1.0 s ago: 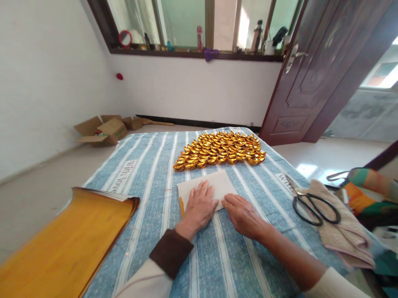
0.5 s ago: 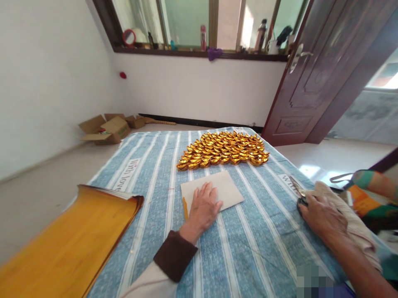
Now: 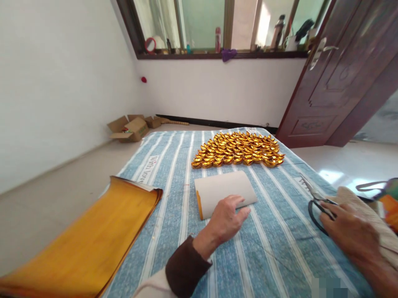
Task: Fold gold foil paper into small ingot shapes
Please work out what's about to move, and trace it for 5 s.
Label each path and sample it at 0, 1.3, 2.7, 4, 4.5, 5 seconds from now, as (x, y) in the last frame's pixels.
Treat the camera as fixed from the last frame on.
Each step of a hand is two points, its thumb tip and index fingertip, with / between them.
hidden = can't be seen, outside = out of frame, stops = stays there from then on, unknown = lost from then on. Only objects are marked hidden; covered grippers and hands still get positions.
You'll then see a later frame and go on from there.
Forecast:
black-handled scissors: (319, 204) (267, 211) (283, 196) (275, 197) stops
left hand: (249, 209)/(249, 206) (271, 219)/(276, 226) (239, 200)/(242, 194) (240, 204)/(240, 192) stops
right hand: (323, 210)/(319, 204) (260, 206)/(257, 222) (274, 198)/(286, 206) (272, 200)/(273, 193) (270, 203)/(266, 194) (270, 203)/(266, 195)

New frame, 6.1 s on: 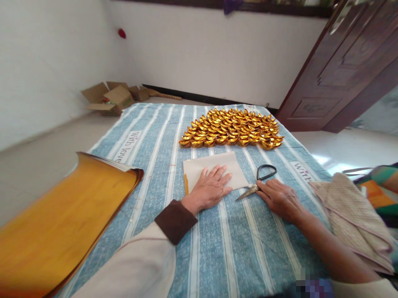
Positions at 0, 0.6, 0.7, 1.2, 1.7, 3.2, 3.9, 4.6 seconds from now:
black-handled scissors: (259, 187) (256, 189) (257, 189) (259, 193) (258, 192) (244, 194) (240, 198) (230, 199)
right hand: (258, 191)/(255, 185) (256, 194)/(254, 187) (256, 195)/(254, 188) (259, 199)/(257, 190) (257, 198)/(255, 189) (242, 200)/(241, 193) (238, 204)/(237, 198) (230, 205)/(229, 200)

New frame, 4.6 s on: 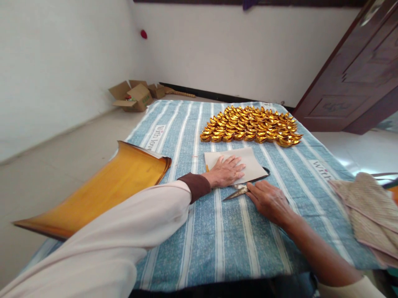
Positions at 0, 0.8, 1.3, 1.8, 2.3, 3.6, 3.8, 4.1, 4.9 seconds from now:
black-handled scissors: (249, 187) (241, 189) (237, 193) (272, 194) (306, 180) (310, 181) stops
white-backed gold foil sheet: (234, 166) (234, 166) (234, 167) (233, 166) (230, 163) (215, 149) (232, 164) (228, 184) (244, 227)
left hand: (243, 175)/(245, 167) (243, 173)/(245, 167) (244, 172)/(245, 167) (246, 177)/(243, 165) (237, 181)/(235, 174) (202, 174)/(204, 170) (220, 190)/(218, 183) (218, 201)/(220, 207) (209, 211)/(229, 202)
right hand: (248, 192)/(247, 188) (240, 194)/(239, 191) (236, 196)/(236, 195) (271, 199)/(270, 192) (292, 177)/(294, 178) (227, 208)/(236, 175) (227, 207)/(228, 178) (238, 208)/(231, 204) (255, 198)/(255, 204)

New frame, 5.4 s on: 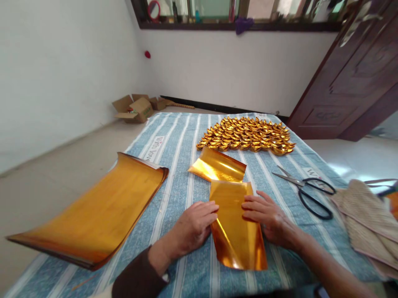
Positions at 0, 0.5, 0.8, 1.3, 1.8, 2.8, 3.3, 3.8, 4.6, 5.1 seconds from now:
white-backed gold foil sheet: (236, 222) (236, 203) (234, 198) (232, 196) (231, 197) (231, 197) (231, 197) (230, 192) (233, 189) (234, 190)
left hand: (215, 222)/(222, 222) (216, 211)/(215, 220) (214, 203)/(209, 211) (226, 208)/(230, 202) (241, 229)/(236, 204) (237, 229)/(234, 204) (235, 227)/(234, 202) (238, 219)/(235, 200) (241, 206)/(234, 201) (236, 197)/(232, 200)
right hand: (254, 217)/(244, 218) (253, 218)/(247, 207) (250, 200)/(250, 198) (249, 196)/(250, 183) (249, 195)/(248, 188) (250, 192)/(248, 199) (249, 190)/(248, 195) (249, 192)/(251, 199) (250, 190)/(252, 195) (250, 190)/(251, 195)

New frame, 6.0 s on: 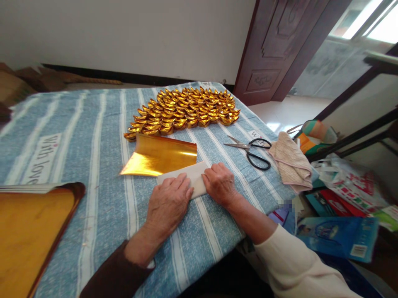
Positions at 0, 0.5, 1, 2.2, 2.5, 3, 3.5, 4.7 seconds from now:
left hand: (190, 188)/(192, 184) (192, 193)/(192, 182) (192, 195)/(190, 183) (192, 196)/(189, 184) (192, 195)/(189, 184) (192, 196)/(189, 184) (194, 196)/(189, 184) (198, 202)/(189, 184)
right hand: (205, 174)/(208, 179) (205, 175)/(208, 183) (203, 175)/(207, 183) (203, 175)/(205, 181) (203, 175)/(206, 183) (206, 175)/(206, 184) (198, 182)/(204, 183) (215, 186)/(215, 175)

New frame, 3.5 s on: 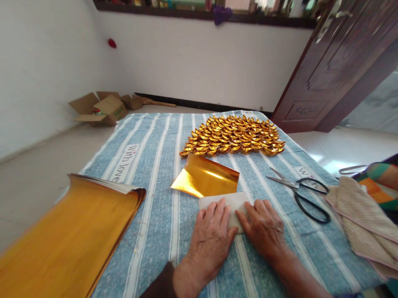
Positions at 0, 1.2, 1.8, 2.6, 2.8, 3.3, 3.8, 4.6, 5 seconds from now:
white-backed gold foil sheet: (225, 213) (226, 213) (225, 214) (226, 215) (226, 216) (226, 216) (226, 214) (217, 222) (214, 198)
gold foil sheet: (206, 177) (206, 177) (206, 177) (206, 177) (206, 177) (206, 177) (208, 178) (172, 168) (162, 159)
left hand: (234, 225)/(230, 209) (238, 234)/(230, 209) (237, 229)/(231, 208) (223, 236)/(228, 208) (222, 242)/(228, 210) (209, 243)/(229, 218) (185, 206)/(196, 190) (150, 177)/(160, 171) (127, 171)/(136, 164)
right hand: (240, 210)/(246, 212) (257, 221)/(257, 207) (243, 223)/(235, 211) (242, 223)/(235, 211) (242, 223)/(236, 211) (242, 222)/(234, 211) (242, 223)/(235, 211) (232, 238)/(224, 227) (234, 213)/(225, 204)

